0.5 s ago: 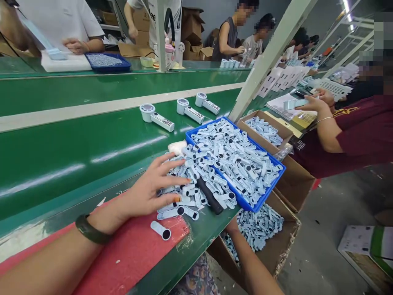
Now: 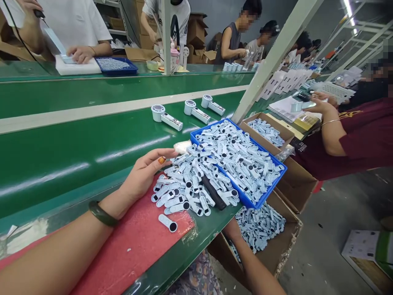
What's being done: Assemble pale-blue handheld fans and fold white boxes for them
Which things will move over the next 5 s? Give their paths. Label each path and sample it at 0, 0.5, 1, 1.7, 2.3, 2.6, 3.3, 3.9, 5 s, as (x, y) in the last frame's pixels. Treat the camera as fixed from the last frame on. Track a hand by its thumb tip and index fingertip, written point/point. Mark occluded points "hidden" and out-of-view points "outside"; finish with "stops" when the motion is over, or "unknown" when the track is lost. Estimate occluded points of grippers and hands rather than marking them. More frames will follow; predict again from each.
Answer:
handful of pale-blue covers: hidden (274, 231) (172, 174) hidden hidden hidden hidden hidden hidden
left hand: (166, 157)/(174, 152) (162, 154)/(170, 150) (150, 152)/(171, 152) (141, 143)/(166, 147) (150, 146)/(169, 148) (151, 147)/(168, 148) (154, 150)/(169, 150) (155, 152)/(169, 156) (168, 159)/(178, 158)

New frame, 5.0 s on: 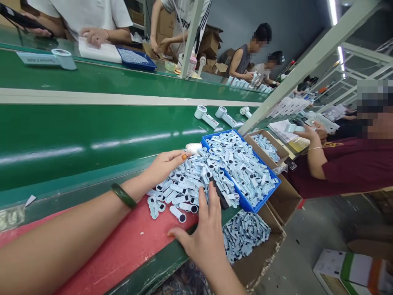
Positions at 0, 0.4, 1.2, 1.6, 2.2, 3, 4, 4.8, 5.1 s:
scoop of pale-blue covers: (187, 185) (188, 172) (248, 156) hidden hidden hidden hidden hidden hidden
scoop of pale-blue covers: hidden hidden hidden (189, 186) (191, 181) (188, 154) hidden hidden hidden
scoop of pale-blue covers: hidden hidden hidden hidden hidden hidden (203, 186) (196, 181) (186, 174)
left hand: (191, 155)/(194, 157) (199, 160)/(196, 155) (247, 141)/(241, 133) (166, 191)/(170, 166) (201, 165)/(198, 158) unknown
right hand: (172, 224)/(202, 187) (179, 194)/(191, 163) (256, 172)/(260, 157) (212, 234)/(208, 227) (181, 204)/(204, 179) (189, 165)/(198, 141) (240, 191)/(235, 182) (193, 195)/(204, 173) (186, 182)/(191, 161)

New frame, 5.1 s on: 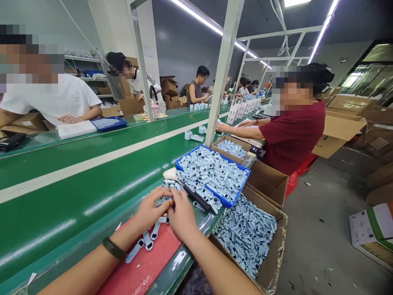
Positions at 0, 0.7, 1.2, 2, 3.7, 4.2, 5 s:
white-headed mallet with black handle: (186, 188) (186, 188) (183, 187) (236, 148) stops
scoop of pale-blue covers: (166, 199) (194, 171) hidden hidden hidden hidden hidden
scoop of pale-blue covers: hidden hidden hidden (189, 194) (189, 194) (179, 190) (183, 176)
left hand: (172, 200)/(173, 197) (189, 158)/(189, 154) (170, 175)/(166, 164) (155, 178)/(152, 171) (181, 175)/(180, 170) (183, 172)/(183, 172) (183, 164)/(180, 166)
right hand: (171, 207)/(169, 188) (200, 184)/(204, 179) (197, 203)/(195, 194) (239, 155)/(241, 155) (197, 224)/(207, 202) (180, 205)/(186, 181) (184, 176)/(184, 168)

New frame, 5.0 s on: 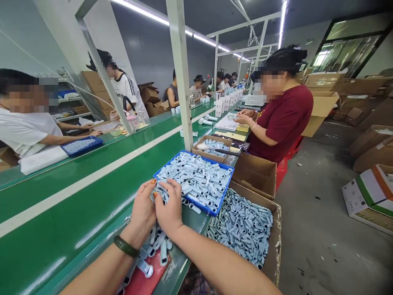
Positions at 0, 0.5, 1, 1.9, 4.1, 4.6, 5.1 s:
scoop of pale-blue covers: (159, 194) (188, 164) (199, 168) hidden hidden hidden hidden
left hand: (156, 181)/(154, 183) (192, 159)/(190, 159) (199, 184)/(201, 173) (157, 190)/(157, 189) unknown
right hand: (160, 193)/(159, 184) (188, 166)/(190, 163) (211, 162)/(210, 160) (171, 275)/(162, 268) outside unknown

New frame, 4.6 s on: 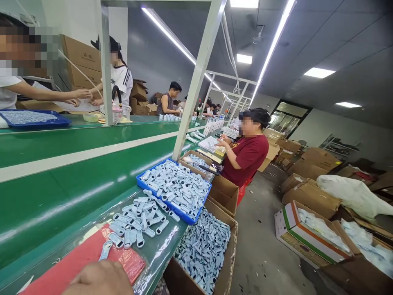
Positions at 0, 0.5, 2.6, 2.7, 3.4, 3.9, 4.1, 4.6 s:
pale-blue handheld fan: outside outside (100, 181) stops
pale-blue fan handle cover: hidden hidden (95, 294) outside outside outside outside outside

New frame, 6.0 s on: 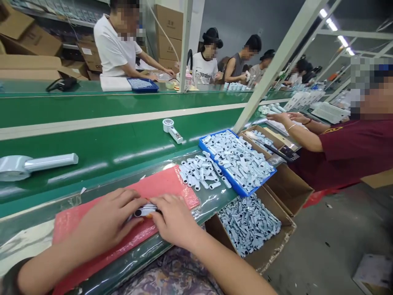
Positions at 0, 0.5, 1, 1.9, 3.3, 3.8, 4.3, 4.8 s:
white-headed mallet with black handle: (271, 147) (271, 147) (271, 144) (193, 179) (273, 139) (263, 136) (258, 139) (258, 139)
pale-blue handheld fan: (138, 212) (148, 193) (156, 179) (152, 180) hidden (149, 136) stops
pale-blue handheld fan: (35, 165) (35, 165) (35, 165) (35, 165) hidden hidden (89, 156) (121, 179)
pale-blue fan handle cover: (146, 211) (153, 192) (159, 178) (156, 179) hidden (151, 137) stops
pale-blue fan handle cover: hidden hidden hidden hidden hidden hidden (190, 181) (176, 187)
right hand: (151, 215)/(148, 201) (242, 151)/(240, 144) (272, 145)/(273, 146) (202, 193)/(197, 176) (272, 147)/(271, 140) (264, 137)/(267, 133) (185, 182)/(188, 176) (176, 185)/(176, 176)

